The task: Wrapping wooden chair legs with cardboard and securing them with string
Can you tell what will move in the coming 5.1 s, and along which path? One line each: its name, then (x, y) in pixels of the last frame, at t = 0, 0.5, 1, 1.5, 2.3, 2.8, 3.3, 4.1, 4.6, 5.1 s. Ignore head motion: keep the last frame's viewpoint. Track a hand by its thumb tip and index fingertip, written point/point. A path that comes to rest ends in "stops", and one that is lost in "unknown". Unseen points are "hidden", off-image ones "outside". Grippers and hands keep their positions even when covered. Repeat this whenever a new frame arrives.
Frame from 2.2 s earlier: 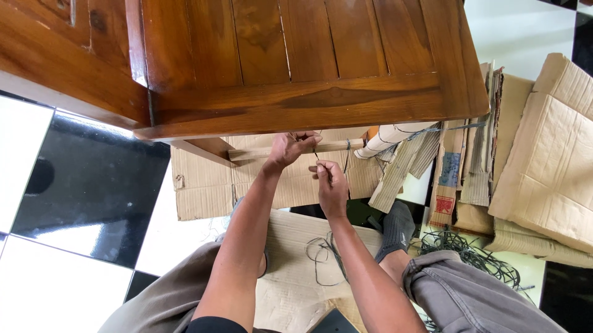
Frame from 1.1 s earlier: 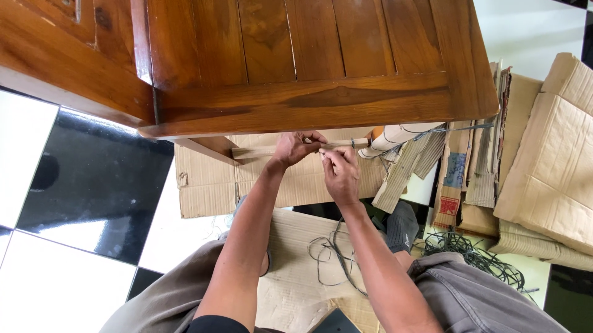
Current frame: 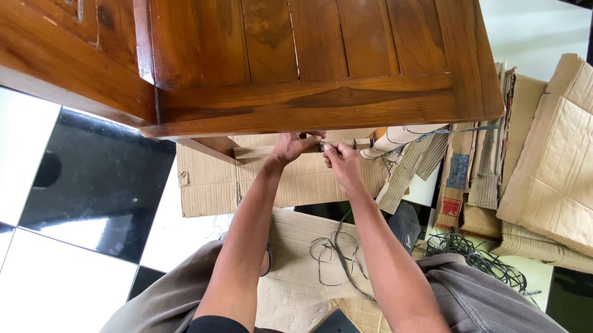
left hand: (324, 141)/(327, 137) (320, 142)/(316, 135) (315, 134)/(313, 131) (315, 132)/(312, 132) (315, 135)/(317, 137) (318, 144)/(316, 141) (314, 150)/(317, 143) stops
right hand: (327, 147)/(324, 150) (326, 143)/(326, 145) (322, 162)/(319, 157) (322, 165)/(318, 160) (320, 152)/(319, 144) (316, 148)/(319, 147) (318, 147)/(321, 148) (321, 149)/(319, 145) (321, 149)/(320, 146) (320, 152)/(318, 150)

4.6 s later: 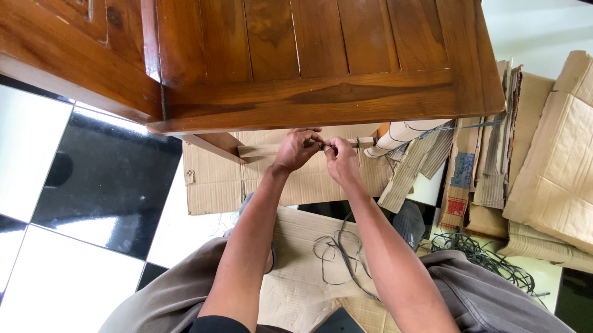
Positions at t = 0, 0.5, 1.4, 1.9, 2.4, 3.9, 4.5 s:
right hand: (327, 149)/(326, 146) (325, 151)/(324, 150) (325, 150)/(324, 148) (325, 150)/(324, 148) (325, 149)/(324, 147) (325, 164)/(325, 168) (325, 166)/(324, 168)

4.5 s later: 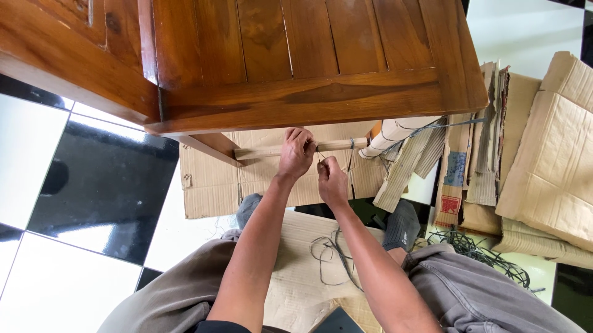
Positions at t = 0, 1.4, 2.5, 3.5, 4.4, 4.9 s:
short black string: hidden hidden hidden (483, 246) (425, 219) (418, 206)
left hand: (313, 145)/(312, 144) (358, 231)/(359, 222) (382, 246)/(385, 241) (383, 243)/(387, 238) (419, 206)/(416, 207) (363, 181)/(360, 185)
right hand: (321, 166)/(320, 168) (373, 231)/(370, 232) (481, 249)/(475, 244) (483, 250)/(482, 244) (435, 236)/(432, 232) (473, 237)/(474, 231)

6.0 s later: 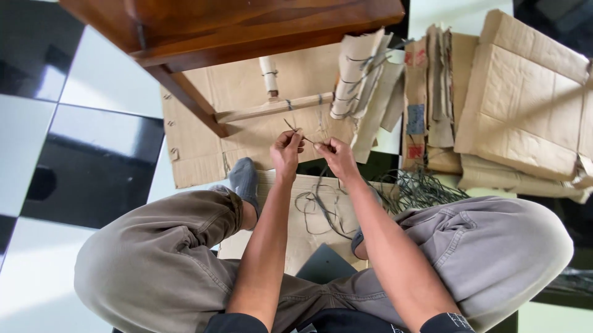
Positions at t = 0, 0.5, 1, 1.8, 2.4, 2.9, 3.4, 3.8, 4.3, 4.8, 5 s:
short black string: (307, 140) (269, 136) (282, 139) (258, 142) (255, 119) (252, 104) (254, 99) (253, 102) (252, 98) (257, 109) (259, 111)
left hand: (300, 133)/(301, 134) (245, 121)/(247, 123) (254, 108)/(255, 108) (247, 105)/(247, 111) (250, 102)/(244, 103) (250, 103)/(252, 104) (252, 103)/(252, 101) (252, 104)/(252, 104) stops
right hand: (317, 146)/(318, 149) (291, 150)/(291, 152) (290, 143)/(291, 147) (257, 116)/(259, 118) (254, 122)/(254, 126) (250, 103)/(253, 109) (256, 91)/(258, 98) (253, 83)/(254, 91) (266, 79)/(263, 90) (260, 115)/(260, 124) (261, 122)/(266, 118)

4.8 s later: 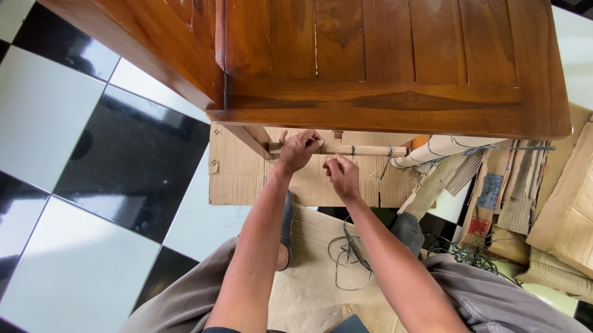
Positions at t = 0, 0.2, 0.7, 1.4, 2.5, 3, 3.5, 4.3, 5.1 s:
left hand: (321, 143)/(320, 143) (319, 143)/(319, 143) (319, 142)/(319, 141) (318, 137)/(318, 136) (325, 147)/(325, 147) (325, 151)/(324, 148) (323, 154)/(323, 145) (325, 152)/(323, 150) (310, 136)/(311, 138)
right hand: (326, 158)/(323, 168) (322, 161)/(326, 154) (313, 158)/(316, 154) (319, 168)/(316, 170) (325, 157)/(326, 155) (327, 153)/(327, 153) (326, 155)/(325, 155) (330, 148)/(328, 151) (326, 166)/(322, 160)

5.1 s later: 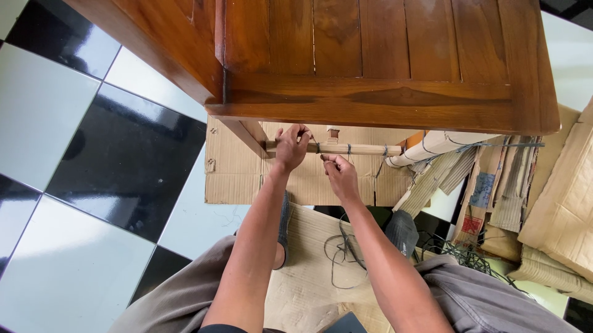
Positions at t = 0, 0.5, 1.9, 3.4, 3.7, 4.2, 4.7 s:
left hand: (309, 134)/(309, 136) (309, 131)/(309, 136) (317, 146)/(318, 143) stops
right hand: (324, 163)/(320, 158) (325, 167)/(318, 159) (321, 145)/(322, 146) stops

